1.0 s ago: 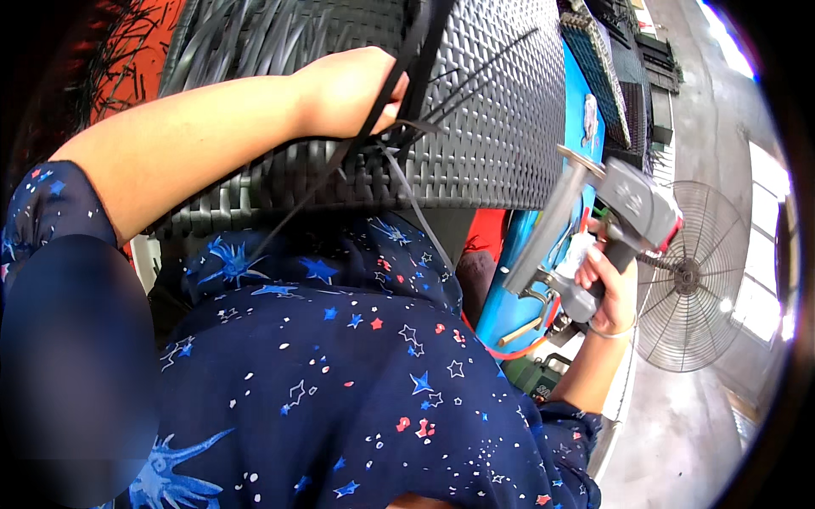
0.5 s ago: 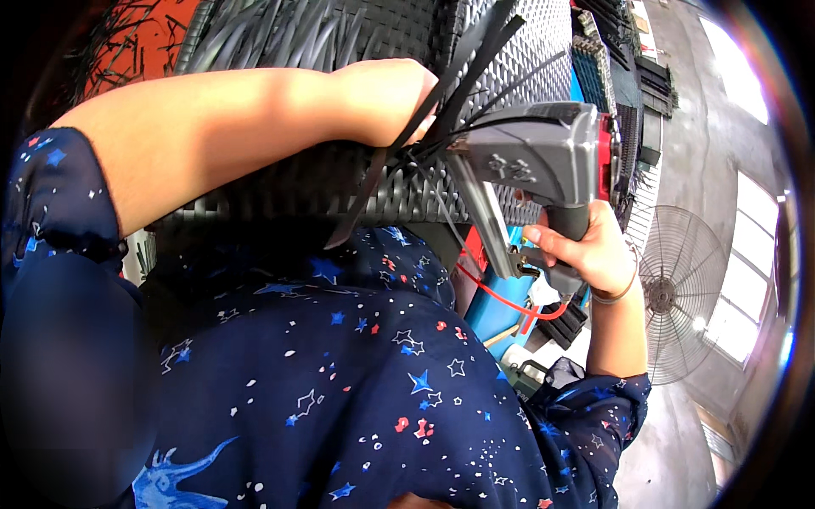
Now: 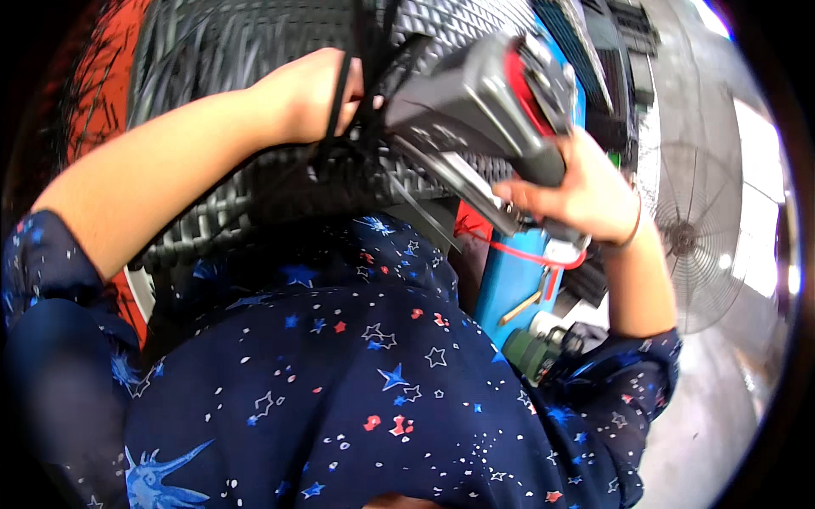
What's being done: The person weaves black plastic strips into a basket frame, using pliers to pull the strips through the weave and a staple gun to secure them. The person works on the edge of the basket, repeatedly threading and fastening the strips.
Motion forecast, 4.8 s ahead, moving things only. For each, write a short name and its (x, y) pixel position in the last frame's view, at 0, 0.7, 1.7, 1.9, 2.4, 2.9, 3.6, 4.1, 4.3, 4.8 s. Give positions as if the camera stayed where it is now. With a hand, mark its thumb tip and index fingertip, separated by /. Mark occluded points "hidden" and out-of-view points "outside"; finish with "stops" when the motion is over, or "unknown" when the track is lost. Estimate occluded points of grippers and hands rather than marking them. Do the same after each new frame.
grey and red pneumatic staple gun: (490, 125) (479, 112) (483, 121) (503, 135) (545, 262) (539, 285) hidden hidden hidden hidden
bunch of black plastic strip ends: (360, 108) (252, 109) (265, 99) (318, 78) (298, 91) (266, 179) (321, 232) (345, 272) (326, 279) (328, 280)
single black plastic strip: hidden hidden hidden hidden hidden hidden (361, 87) (377, 92) (394, 72) (397, 77)
left hand: (356, 112)/(342, 108) (265, 107)/(258, 105) (278, 98)/(272, 93) (342, 88)/(313, 94) (340, 94)/(320, 97) (296, 127)/(307, 116) (317, 189)/(340, 173) (328, 249)/(365, 225) (332, 236)/(361, 206) (336, 223)/(365, 188)
right hand: (507, 198)/(502, 162) (538, 192)/(534, 179) (519, 192)/(512, 161) (554, 207)/(529, 176) (551, 268)/(542, 255) (548, 286)/(552, 288) (379, 131)/(361, 110) (391, 146)/(379, 131) (404, 123)/(391, 110) (405, 55)/(400, 24)

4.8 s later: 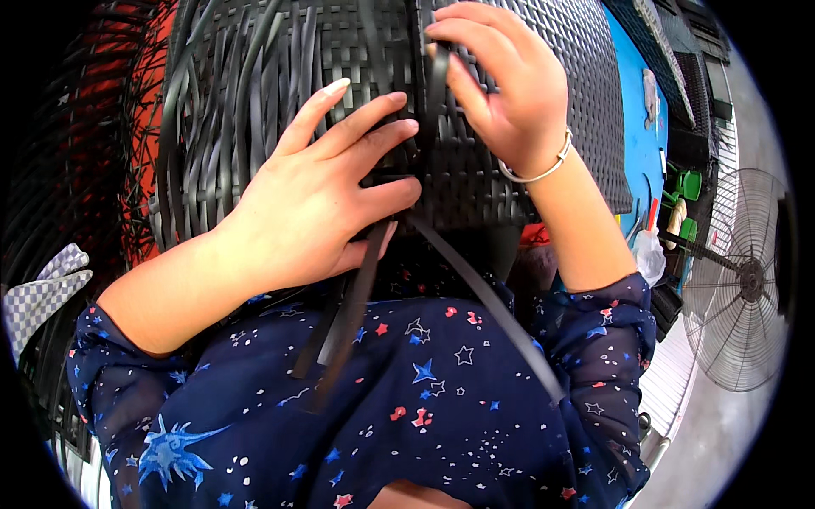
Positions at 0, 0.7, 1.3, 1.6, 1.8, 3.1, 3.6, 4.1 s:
bunch of black plastic strip ends: (357, 280) (339, 277) (354, 136) (359, 125) (360, 119) (387, 260) (396, 272) (400, 275)
single black plastic strip: (436, 76) (382, 125) (381, 119) (394, 112) (391, 110) (401, 96) (410, 114) (420, 119)
left hand: (371, 223)/(401, 191) (348, 245)/(381, 208) (340, 116)/(351, 118) (341, 139)/(360, 134) (362, 133)/(356, 132) (393, 109)/(372, 119) (402, 135)/(382, 136) (413, 145)/(405, 158)
right hand: (445, 53)/(434, 21) (398, 120)/(378, 135) (379, 130)/(389, 139) (396, 138)/(396, 127) (382, 126)/(375, 114) (401, 281)/(384, 264) (409, 303)/(403, 298) (410, 306)/(403, 299)

